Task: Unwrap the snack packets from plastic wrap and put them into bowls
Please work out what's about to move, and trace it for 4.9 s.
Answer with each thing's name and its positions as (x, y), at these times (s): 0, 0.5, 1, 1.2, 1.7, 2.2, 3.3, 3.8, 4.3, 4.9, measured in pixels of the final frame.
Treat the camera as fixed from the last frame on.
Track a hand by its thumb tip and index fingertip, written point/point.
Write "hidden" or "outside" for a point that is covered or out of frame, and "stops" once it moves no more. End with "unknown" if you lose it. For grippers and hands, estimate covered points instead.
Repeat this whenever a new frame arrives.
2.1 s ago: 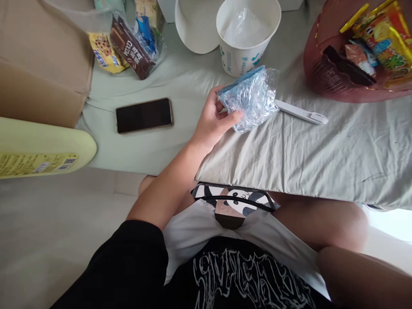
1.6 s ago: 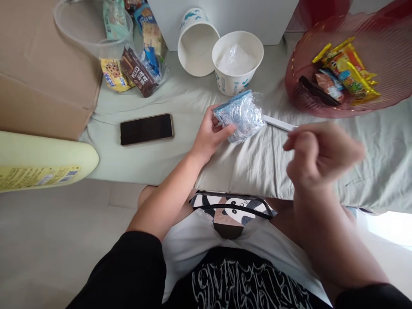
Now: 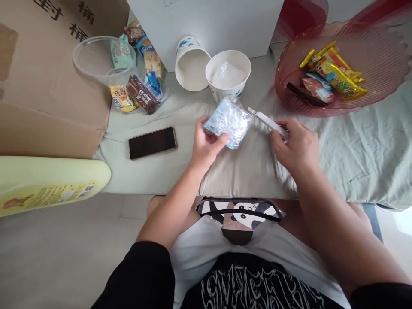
blue snack packets: (227, 123) (228, 137) (237, 143) (238, 142) (234, 136) (235, 138) (232, 144) (232, 145) (239, 141) (236, 141)
clear plastic wrap: (230, 123) (227, 136) (229, 140) (231, 140) (230, 136) (232, 138) (232, 159) (237, 161) (235, 159) (226, 161)
white utility knife: (270, 123) (274, 127) (286, 134) stops
left hand: (228, 135)/(213, 118) (222, 134)/(211, 127) (217, 129)/(213, 131) (206, 126)/(199, 121) (206, 126)/(205, 125) (205, 130)/(201, 119) (223, 157)/(220, 135) (225, 145)/(219, 148) (229, 143)/(220, 147) (210, 126)/(206, 134)
right hand: (273, 132)/(271, 126) (269, 134)/(268, 122) (252, 146)/(246, 126) (270, 139)/(264, 139) (254, 144)/(257, 128) (262, 145)/(260, 137) (247, 150)/(246, 135) (233, 154)/(246, 129) (234, 152)/(247, 126) (241, 151)/(245, 130)

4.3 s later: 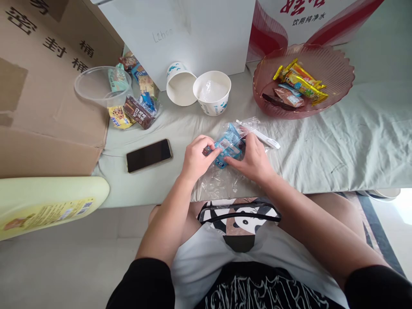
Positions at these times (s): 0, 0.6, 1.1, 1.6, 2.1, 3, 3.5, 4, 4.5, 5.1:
blue snack packets: (229, 146) (227, 147) (231, 142) (232, 143) (233, 144) (241, 143) (306, 86) stops
clear plastic wrap: (227, 163) (219, 166) (220, 163) (219, 165) (223, 164) (219, 160) (227, 158) (218, 154) (209, 145) (220, 137)
left hand: (219, 149)/(212, 153) (202, 135)/(198, 143) (203, 135)/(199, 141) (217, 144)/(216, 135) (220, 144)/(218, 141) (200, 132)/(201, 137) (206, 129)/(204, 137) (197, 129)/(199, 137) (177, 135)/(180, 132) (179, 134)/(171, 129)
right hand: (226, 156)/(235, 132) (231, 155)/(233, 136) (237, 150)/(238, 126) (236, 153)/(235, 130) (238, 154)/(237, 132) (245, 154)/(249, 135) (304, 102)/(332, 71) (229, 166)/(222, 164) (227, 186)/(209, 169) (262, 135)/(266, 142)

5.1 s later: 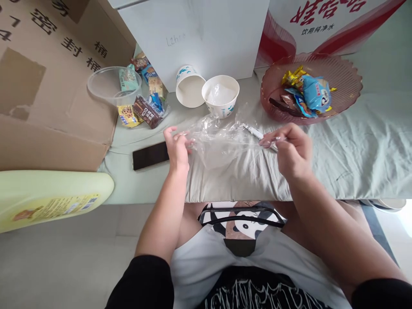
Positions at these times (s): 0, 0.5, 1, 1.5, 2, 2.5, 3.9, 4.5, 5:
clear plastic wrap: (227, 139) (243, 145) (228, 139) (228, 143) (228, 143) (233, 140) (239, 147) (234, 145) (237, 148)
left hand: (186, 135)/(178, 129) (228, 179)/(227, 153) (198, 136)/(201, 144) (195, 132)/(194, 141) (195, 131)/(195, 141) (196, 132)/(196, 142) (200, 137)/(200, 135) (200, 140)/(198, 143) (200, 142)/(201, 135)
right hand: (270, 139)/(273, 146) (290, 119)/(294, 129) (257, 135)/(260, 133) (259, 139)/(259, 144) (261, 148)/(268, 156) (272, 137)/(273, 148) (281, 136)/(290, 128) (261, 147)/(259, 143) (241, 168)/(233, 154)

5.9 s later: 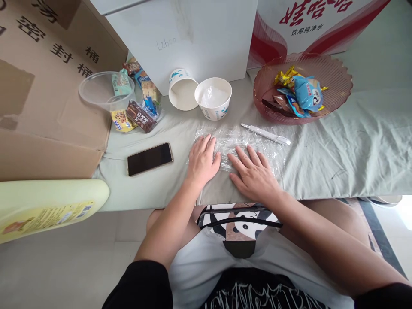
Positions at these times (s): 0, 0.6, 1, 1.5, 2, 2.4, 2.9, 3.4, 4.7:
clear plastic wrap: (234, 152) (234, 152) (233, 148) (228, 149) (223, 156) (221, 160) (235, 158) (226, 151) (260, 163)
left hand: (217, 152)/(216, 139) (215, 151)/(216, 139) (219, 154)/(221, 147) (220, 156)/(225, 155) (202, 144)/(202, 144) (206, 148)/(208, 147) (230, 165)/(232, 159) (215, 150)/(215, 157) (251, 187)/(244, 155)
right hand: (231, 172)/(228, 155) (237, 170)/(233, 154) (240, 165)/(239, 167) (242, 161)/(237, 159) (248, 156)/(238, 139) (243, 155)/(240, 153) (256, 149)/(255, 151) (244, 153)/(244, 156) (271, 134)/(263, 150)

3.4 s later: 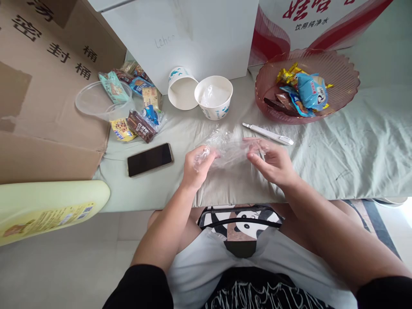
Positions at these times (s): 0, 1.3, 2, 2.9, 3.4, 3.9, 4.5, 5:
clear plastic wrap: (227, 152) (262, 165) (248, 159) (252, 151) (234, 158) (229, 164) (233, 160) (232, 168)
left hand: (215, 151)/(216, 158) (253, 189)/(245, 156) (243, 173)/(242, 186) (235, 166)/(232, 163) (216, 155)/(211, 158) (216, 144)/(210, 145) (214, 151)/(213, 149) (220, 160)/(213, 131)
right hand: (246, 155)/(245, 157) (273, 134)/(265, 151) (258, 129)/(261, 141) (265, 125)/(265, 136) (246, 160)/(247, 160) (246, 147)/(244, 146) (241, 154)/(244, 146) (242, 148)/(248, 148)

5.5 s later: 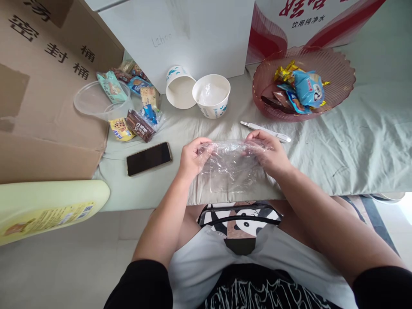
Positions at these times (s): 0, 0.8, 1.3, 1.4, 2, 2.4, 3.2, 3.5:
clear plastic wrap: (232, 163) (231, 158) (226, 149) (226, 148) (228, 159) (230, 149) (229, 146) (231, 168)
left hand: (216, 146)/(213, 145) (203, 143)/(205, 144) (211, 147)/(201, 128) (212, 148)/(208, 131) (224, 153)/(224, 151) (216, 147)/(215, 143) (216, 152)/(210, 140) (219, 161)/(220, 146)
right hand: (240, 144)/(247, 143) (251, 143)/(252, 142) (241, 147)/(251, 124) (243, 144)/(253, 120) (232, 160)/(234, 163) (241, 146)/(240, 143) (246, 147)/(255, 121) (254, 139)/(252, 129)

